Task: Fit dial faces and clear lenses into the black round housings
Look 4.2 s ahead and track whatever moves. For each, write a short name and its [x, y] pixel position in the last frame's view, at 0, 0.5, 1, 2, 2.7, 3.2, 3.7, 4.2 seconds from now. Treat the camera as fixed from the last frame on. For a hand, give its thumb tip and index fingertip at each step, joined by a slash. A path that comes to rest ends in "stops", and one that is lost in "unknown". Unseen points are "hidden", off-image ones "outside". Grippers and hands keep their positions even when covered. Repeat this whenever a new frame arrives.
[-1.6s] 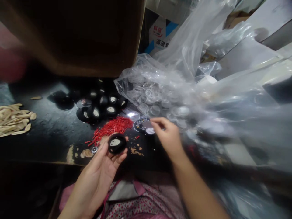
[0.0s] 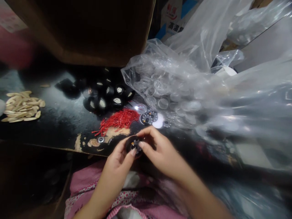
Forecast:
black round housing: [135, 147] [92, 150] [108, 137] [122, 139] [122, 142] [124, 138] [125, 135] [136, 131]
printed dial face: [136, 147] [94, 149] [108, 136] [123, 138] [126, 143] [128, 139] [127, 136] [136, 131]
clear round lens: hidden hidden hidden hidden hidden hidden [159, 111] [136, 130]
red pointer needle: hidden hidden [120, 136] [124, 141] [126, 139] [128, 138] [126, 136] [136, 131]
left hand: [136, 147]/[136, 137] [96, 148]/[93, 138] [108, 138]/[112, 132] [123, 141]/[121, 129] [125, 146]/[124, 138] [122, 141]/[123, 130] [121, 136]/[122, 126] [126, 130]/[133, 128]
right hand: [140, 142]/[137, 137] [117, 129]/[116, 130] [122, 137]/[121, 138] [128, 140]/[128, 146] [129, 144]/[134, 153] [131, 139]/[129, 141] [153, 112]/[151, 109] [146, 122]/[142, 116]

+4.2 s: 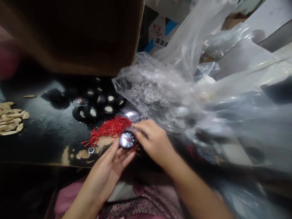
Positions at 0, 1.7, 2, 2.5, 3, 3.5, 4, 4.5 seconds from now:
black round housing: [80, 114] hidden [97, 143] [116, 144] [124, 148] [98, 154] [93, 148] [109, 145]
printed dial face: hidden [141, 123] [141, 126] [135, 139] [126, 151] [98, 154] [92, 148] [109, 145]
right hand: [137, 130]/[134, 124] [130, 143]/[128, 145] [140, 130]/[140, 123] [138, 135]/[135, 132] [127, 143]/[132, 142] [120, 145]/[116, 145] [112, 145]/[115, 144] [114, 149]/[115, 154]

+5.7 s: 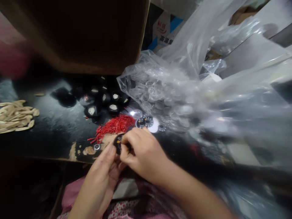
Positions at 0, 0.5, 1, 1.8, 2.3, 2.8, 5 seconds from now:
black round housing: [120, 144] [120, 145] [120, 144] [128, 149] [115, 172] hidden hidden
black round housing: [92, 111] [92, 111] [92, 111] [92, 111] [92, 111] [92, 111] [96, 145]
printed dial face: [121, 144] [122, 145] [121, 144] [128, 150] [117, 174] hidden hidden
clear round lens: hidden hidden [140, 122] [128, 149] [117, 174] hidden hidden
red pointer needle: hidden [122, 145] [121, 144] [128, 149] hidden hidden hidden
left hand: [118, 145]/[118, 139] [114, 145]/[114, 135] [115, 143]/[117, 136] [127, 148]/[127, 137] [111, 178]/[113, 159] [92, 164]/[93, 157] [93, 140]/[99, 134]
right hand: [125, 143]/[124, 148] [136, 116]/[134, 108] [144, 119]/[139, 118] [130, 136]/[127, 140] [130, 140]/[129, 147] [138, 130]/[138, 132] [152, 126]/[151, 120]

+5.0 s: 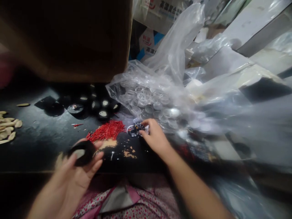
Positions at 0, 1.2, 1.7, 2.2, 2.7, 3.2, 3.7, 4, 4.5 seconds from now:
black round housing: [82, 153] [114, 156] [105, 150] [104, 152] [116, 149] [116, 151] [118, 153] [117, 152] [123, 152]
printed dial face: [138, 128] [116, 156] [106, 150] [106, 152] [118, 149] [119, 151] [121, 155] [118, 153] [124, 155]
red pointer needle: hidden hidden hidden [120, 148] [119, 152] [118, 152] [118, 152] [117, 152] [125, 152]
left hand: [80, 149]/[86, 142] [118, 156]/[117, 146] [107, 148]/[110, 142] [104, 151]/[106, 141] [119, 151]/[119, 141] [119, 154]/[118, 148] [120, 158]/[119, 148] [118, 156]/[118, 144] [118, 156]/[117, 145]
right hand: [142, 130]/[141, 124] [128, 144]/[125, 144] [123, 138]/[124, 140] [121, 148]/[124, 152] [123, 150]/[123, 156] [123, 153]/[125, 160] [123, 158]/[132, 167] [125, 153]/[121, 153] [130, 145]/[130, 147]

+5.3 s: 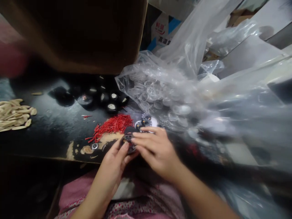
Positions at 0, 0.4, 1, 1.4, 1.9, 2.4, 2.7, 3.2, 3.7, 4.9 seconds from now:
black round housing: [129, 143] [133, 151] hidden hidden hidden hidden hidden hidden hidden hidden
black round housing: [111, 108] [111, 108] [111, 108] [105, 107] [114, 140] [127, 144] [127, 152] [107, 147] [111, 143] [116, 150]
printed dial face: [130, 144] [134, 153] hidden hidden hidden hidden hidden hidden hidden hidden
printed dial face: hidden hidden [135, 129] [136, 127] [136, 138] [130, 147] [129, 153] [109, 147] [111, 142] [120, 151]
clear round lens: [130, 142] [134, 152] hidden hidden hidden hidden hidden hidden hidden hidden
left hand: [129, 140]/[132, 136] [139, 152]/[138, 138] unknown
right hand: [136, 145]/[130, 140] [136, 131]/[135, 145] [137, 137]/[138, 123] [138, 131]/[137, 122] [136, 134]/[137, 134] [131, 140]/[135, 142] [133, 149]/[131, 145] [129, 132]/[127, 131] [124, 139]/[125, 142] [123, 152]/[129, 162]

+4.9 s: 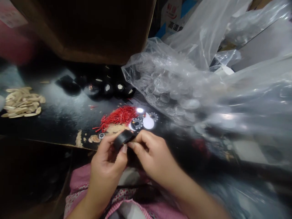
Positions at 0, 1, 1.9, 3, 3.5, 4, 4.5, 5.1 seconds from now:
black round housing: [124, 139] [126, 136] [133, 134] hidden hidden hidden hidden hidden
black round housing: [130, 92] [130, 92] [130, 92] [130, 92] [127, 93] [123, 133] [123, 138] [125, 131]
printed dial face: [127, 141] [128, 136] [133, 134] hidden hidden hidden hidden hidden
printed dial face: hidden hidden hidden hidden hidden [149, 119] [149, 120] [136, 132]
red pointer needle: hidden [128, 137] [133, 134] hidden hidden hidden hidden hidden
left hand: [126, 143]/[124, 137] [125, 137]/[122, 128] [128, 128]/[135, 126] [71, 96]/[74, 89] [112, 81]/[113, 78] [113, 135]/[112, 125] [117, 132]/[124, 129] [119, 129]/[126, 124]
right hand: [131, 142]/[137, 151] [159, 118]/[157, 120] [137, 141]/[131, 134] [122, 106]/[122, 100] [126, 99]/[124, 86] [123, 141]/[123, 120] [151, 124]/[151, 117] [136, 138]/[133, 126]

